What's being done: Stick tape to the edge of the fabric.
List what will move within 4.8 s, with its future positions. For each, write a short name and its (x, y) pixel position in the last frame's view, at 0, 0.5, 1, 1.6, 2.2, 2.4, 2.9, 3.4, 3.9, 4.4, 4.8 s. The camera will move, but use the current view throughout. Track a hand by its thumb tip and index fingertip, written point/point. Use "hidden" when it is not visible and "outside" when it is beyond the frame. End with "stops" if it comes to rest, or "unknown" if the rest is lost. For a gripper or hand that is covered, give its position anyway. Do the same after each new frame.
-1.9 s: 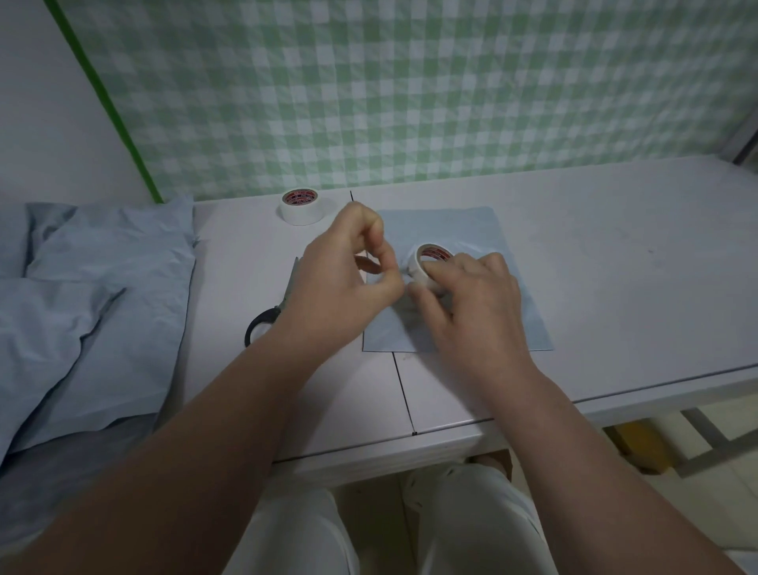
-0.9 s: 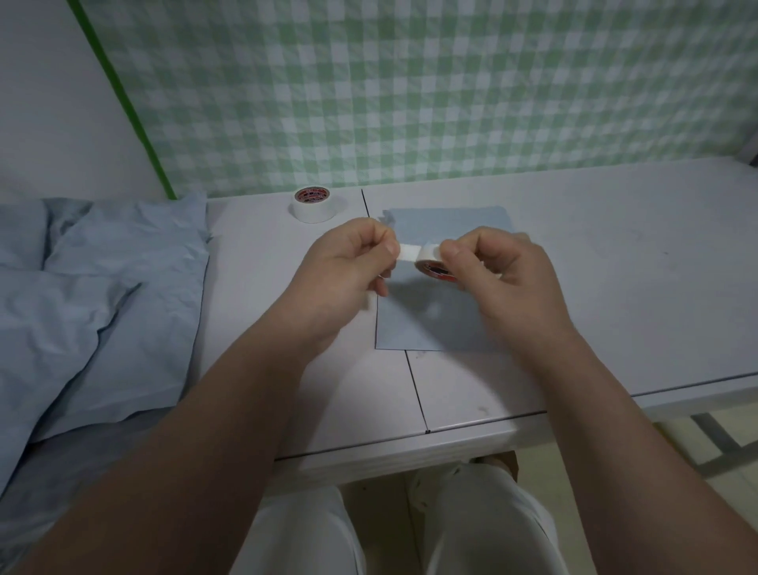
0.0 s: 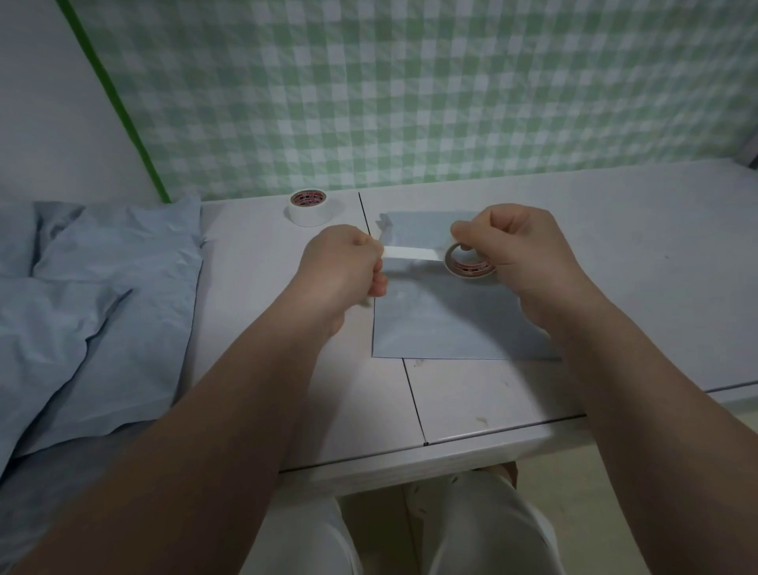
thin white tape roll: (469, 260) (465, 270) (456, 274) (452, 276) (449, 275) (450, 275) (453, 277) (459, 276) (468, 278) (447, 287) (445, 287)
light blue fabric piece: (457, 288) (457, 288) (457, 288) (457, 288) (457, 288) (457, 288) (469, 298) (470, 306) (466, 302) (456, 299) (456, 295)
left hand: (368, 248)/(378, 257) (375, 261)/(368, 285) (369, 269)/(358, 292) (371, 268)/(363, 279) (337, 268)/(352, 243) (403, 294)/(409, 258) (439, 319)/(415, 271) (443, 319)/(409, 271) (442, 319)/(408, 271) (445, 320)/(412, 270) (450, 321)/(439, 276)
right hand: (448, 224)/(469, 249) (438, 251)/(456, 275) (428, 257)/(442, 279) (422, 262)/(440, 282) (421, 265)/(441, 285) (417, 265)/(439, 284) (433, 283)/(448, 268) (476, 266)/(452, 245) (490, 269)/(471, 245) (476, 295)/(473, 293) (468, 292)/(460, 288)

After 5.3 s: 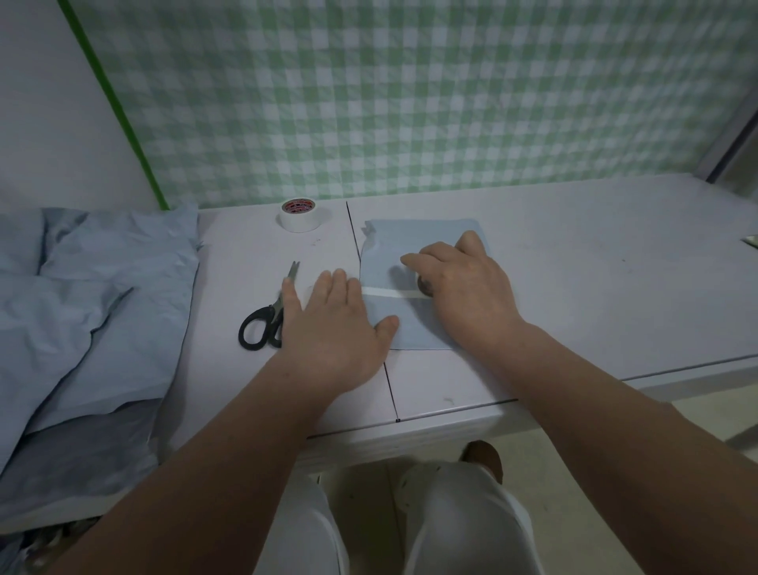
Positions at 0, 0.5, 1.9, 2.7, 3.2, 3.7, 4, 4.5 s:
thin white tape roll: (425, 283) (432, 281) (467, 275) (449, 282) (452, 281) (438, 280) (438, 281) (455, 277)
left hand: (389, 307)/(353, 269) (443, 297)/(415, 244) (454, 316)/(418, 269) (458, 315)/(426, 270) (465, 318)/(447, 280) (401, 320)/(409, 281) (434, 321)/(418, 275) (437, 322)/(417, 275)
right hand: (439, 284)/(415, 264) (426, 276)/(413, 262) (493, 272)/(482, 260) (474, 312)/(466, 294) (462, 273)/(443, 250) (443, 295)/(445, 284) (443, 291)/(440, 280) (459, 271)/(445, 250)

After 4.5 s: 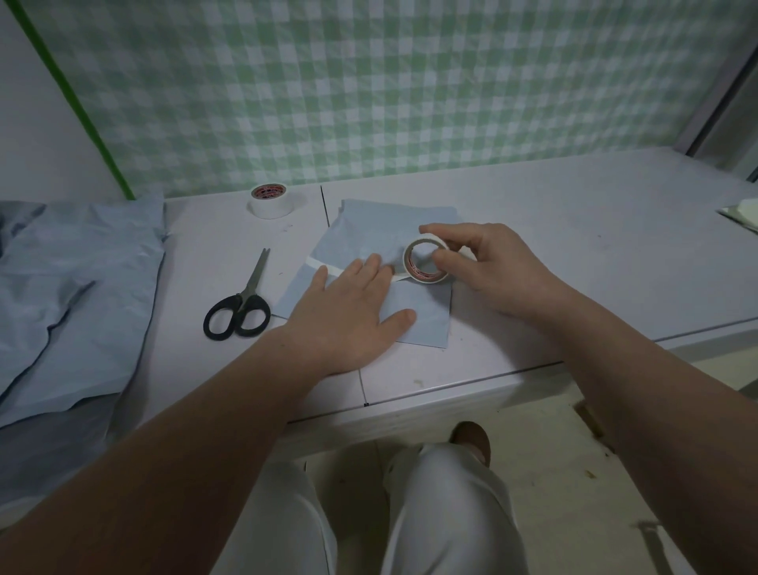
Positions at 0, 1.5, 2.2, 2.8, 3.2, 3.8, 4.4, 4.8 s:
thin white tape roll: (426, 258) (472, 280) (468, 278) (462, 269) (451, 270) (459, 267) (476, 267) (475, 279)
black-handled scissors: (245, 296) (245, 296) (245, 296) (245, 296) (245, 296) (245, 296) (240, 264) (393, 277)
left hand: (409, 304)/(390, 258) (409, 304)/(406, 262) (443, 312)/(434, 264) (455, 314)/(448, 274) (399, 294)/(394, 260) (322, 266)/(297, 257) (260, 246)/(263, 240) (394, 232)/(397, 211)
right hand: (430, 252)/(416, 231) (450, 256)/(446, 274) (446, 259)/(448, 278) (443, 246)/(451, 261) (442, 257)/(448, 259) (448, 253)/(457, 262) (461, 246)/(458, 241) (407, 289)/(387, 296)

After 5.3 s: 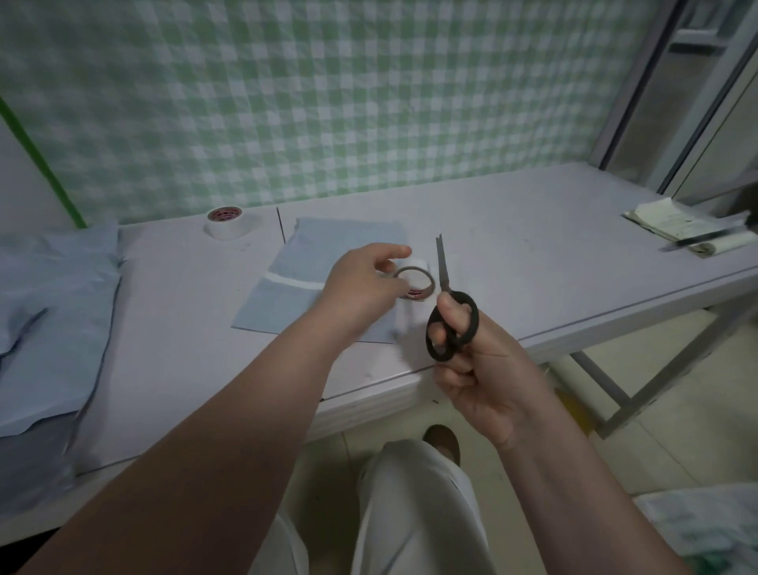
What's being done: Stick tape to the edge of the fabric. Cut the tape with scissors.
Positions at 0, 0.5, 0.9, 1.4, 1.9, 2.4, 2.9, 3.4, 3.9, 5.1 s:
thin white tape roll: (413, 280) (382, 268) (370, 268) (371, 270) (367, 265) (365, 264) (366, 265) (368, 267) (373, 268) (258, 241)
black-handled scissors: (448, 296) (448, 312) (420, 311) (418, 307) (408, 309) (393, 305) (391, 306) (388, 306) (388, 307) (328, 280)
left hand: (407, 283)/(412, 254) (371, 269)/(373, 276) (359, 270)/(364, 275) (367, 278)/(365, 277) (357, 262)/(363, 268) (356, 263)/(361, 268) (355, 262)/(362, 268) (358, 265)/(363, 271) (364, 264)/(368, 272) (255, 247)/(255, 277)
right hand: (435, 296)/(439, 312) (417, 323)/(425, 323) (424, 294)/(420, 335) (423, 285)/(418, 323) (419, 289)/(414, 328) (394, 286)/(388, 324) (389, 294)/(380, 325) (381, 293)/(380, 325) (380, 299)/(381, 328) (348, 287)/(356, 290)

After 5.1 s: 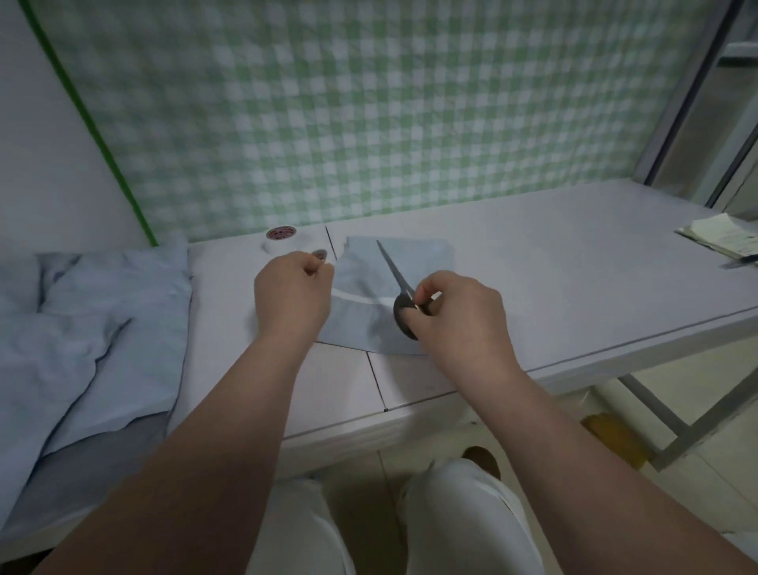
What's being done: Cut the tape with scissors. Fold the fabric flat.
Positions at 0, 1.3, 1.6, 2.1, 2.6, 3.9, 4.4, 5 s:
thin white tape roll: (320, 257) (217, 316) stops
black-handled scissors: (404, 293) (307, 357) stops
light blue fabric piece: (385, 292) (385, 292) (385, 292) (400, 279) (500, 219) (557, 213) (536, 214) (536, 214)
left hand: (315, 263)/(315, 291) (379, 302)/(378, 295) (366, 305)/(352, 292) (368, 267)/(368, 246) (466, 226)/(482, 199) (530, 237)/(509, 219) (452, 212)/(454, 198) (152, 345)/(160, 316)
right hand: (406, 301)/(414, 304) (393, 320)/(399, 298) (425, 309)/(432, 297) (417, 268)/(422, 273) (500, 207)/(501, 208) (518, 219)/(542, 203) (513, 180)/(513, 200) (240, 304)/(253, 308)

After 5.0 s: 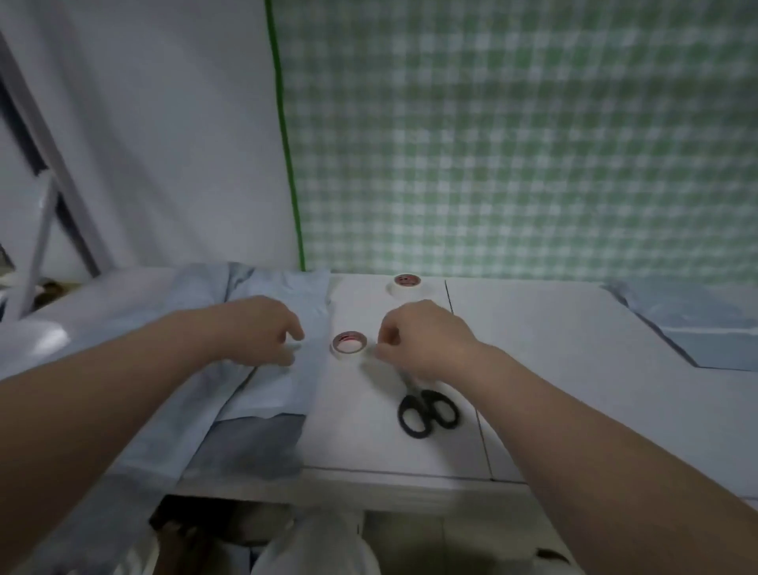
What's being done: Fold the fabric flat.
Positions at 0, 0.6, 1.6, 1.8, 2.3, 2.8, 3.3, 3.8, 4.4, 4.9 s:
light blue fabric piece with gray flap: (272, 368) (258, 367) (416, 256) (483, 341) (517, 402) (534, 401) (523, 378) (525, 376) (520, 372) (525, 382)
left hand: (301, 357)/(308, 333) (186, 423)/(209, 379) (410, 213)/(424, 217) (499, 252)/(522, 247) (571, 350)/(594, 353) (516, 345)/(515, 347) (533, 345)/(536, 319) (536, 417)/(510, 352) (474, 356)/(477, 360) (460, 385)/(465, 391)
right hand: (375, 341)/(383, 347) (291, 389)/(284, 385) (441, 235)/(394, 236) (536, 219)/(459, 248) unknown

